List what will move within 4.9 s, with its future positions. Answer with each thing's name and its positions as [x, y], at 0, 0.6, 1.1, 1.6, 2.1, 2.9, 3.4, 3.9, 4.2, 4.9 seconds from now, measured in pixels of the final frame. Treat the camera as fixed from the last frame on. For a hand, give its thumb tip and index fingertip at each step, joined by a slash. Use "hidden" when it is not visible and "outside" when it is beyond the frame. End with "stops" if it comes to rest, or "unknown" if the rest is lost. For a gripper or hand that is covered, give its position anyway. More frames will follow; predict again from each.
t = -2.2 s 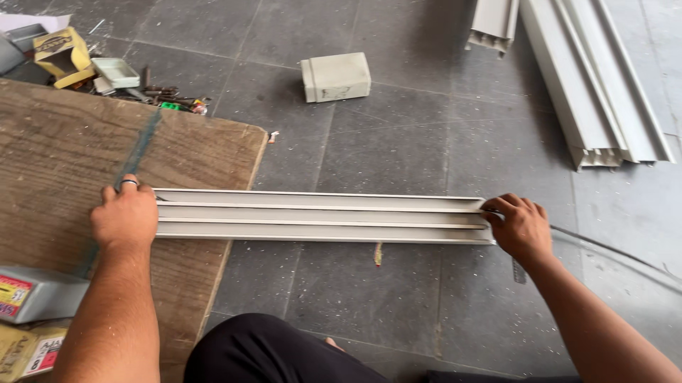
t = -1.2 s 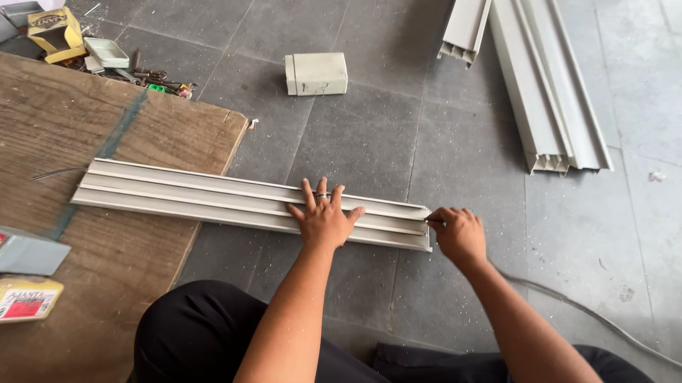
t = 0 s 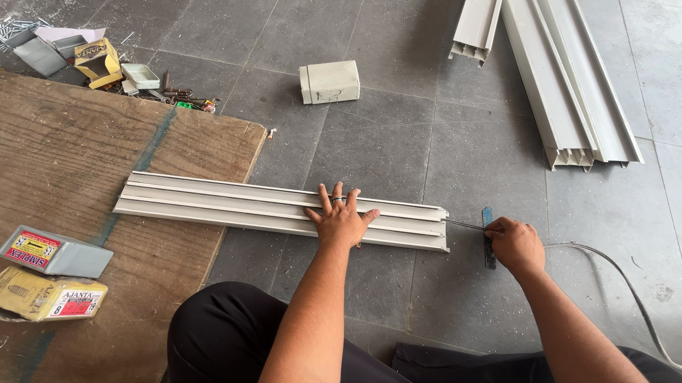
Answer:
short white ribbed window track profile: [282, 211] [263, 209] [278, 214] [307, 217] [317, 212] [311, 209] [304, 214] [304, 210] [305, 214] [306, 216]
long grey rubber gasket strip: [618, 270] [646, 300] [666, 317] [673, 307] [624, 261] [626, 272] [619, 273] [615, 269] [603, 264] [603, 264]
blue and black hacksaw blade piece: [488, 238] [488, 238] [541, 196] [479, 234] [477, 220] [477, 229] [471, 233] [473, 217] [497, 235] [498, 237]
left hand: [378, 211]/[357, 190] [375, 210]/[352, 190] [392, 210]/[366, 190] [475, 223]/[468, 214] [471, 218]/[466, 217] [470, 224]/[465, 221] [468, 223]/[464, 219] [468, 219]/[463, 215] [467, 215]/[462, 205] [338, 225]/[332, 198]
right hand: [490, 231]/[489, 230] [518, 236]/[526, 239] [531, 216]/[537, 218] [479, 246]/[476, 241] [472, 232]/[470, 229] [472, 244]/[470, 241] [467, 248]/[466, 245] [470, 228]/[469, 224] [493, 246]/[494, 240] [398, 243]/[396, 222]

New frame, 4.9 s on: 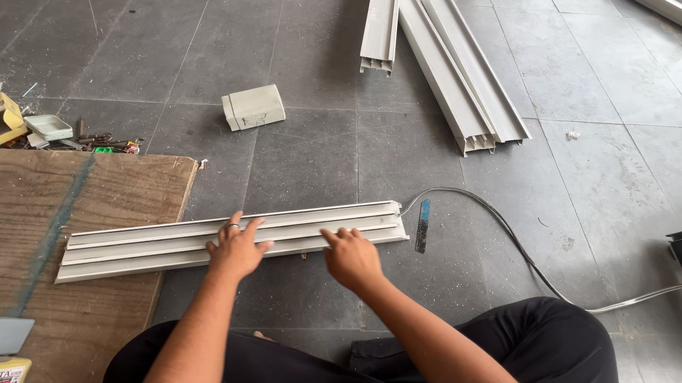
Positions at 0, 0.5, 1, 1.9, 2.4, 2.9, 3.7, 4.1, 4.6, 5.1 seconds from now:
short white ribbed window track profile: [234, 243] [213, 246] [210, 245] [209, 244] [208, 244] [202, 244] [208, 242] [207, 243] [231, 230] [236, 225]
left hand: [270, 244]/[259, 219] [275, 240]/[263, 219] [275, 239]/[263, 218] [277, 238]/[266, 217] [278, 238]/[266, 216] [273, 239]/[263, 217] [274, 239]/[263, 217] [273, 240]/[261, 217] [295, 247]/[280, 214] [197, 255]/[171, 236]
right hand: [330, 248]/[325, 228] [367, 242]/[345, 218] [364, 259]/[342, 230] [351, 255]/[329, 228] [352, 242]/[327, 208] [378, 238]/[394, 184] [339, 241]/[347, 200] [431, 210]/[463, 188] [332, 247]/[342, 211] [281, 243]/[271, 187]

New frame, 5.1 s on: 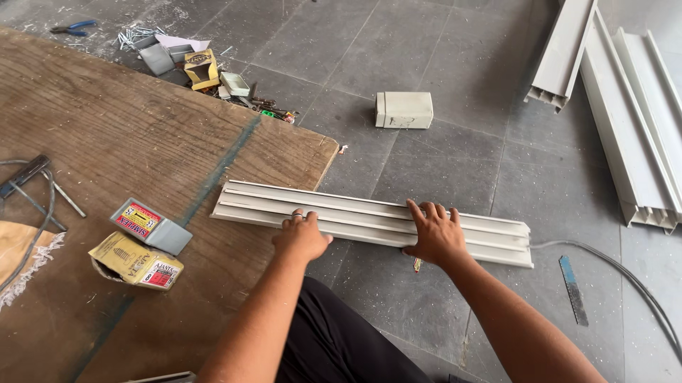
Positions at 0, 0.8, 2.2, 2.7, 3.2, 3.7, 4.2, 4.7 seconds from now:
short white ribbed window track profile: [371, 221] [210, 234] hidden hidden hidden hidden hidden hidden
short white flat-channel window profile: [655, 112] [655, 112] [655, 112] [655, 112] [655, 112] [655, 112] [659, 124] outside
left hand: [333, 237]/[315, 212] [204, 250]/[206, 238] [415, 217]/[395, 179] [476, 250]/[466, 225] [475, 258]/[469, 236] [479, 258]/[465, 234] [477, 261]/[464, 233] [493, 264]/[472, 234]
right hand: [404, 252]/[411, 197] [260, 272]/[238, 196] [578, 262]/[591, 248] outside outside outside outside/[681, 228] outside

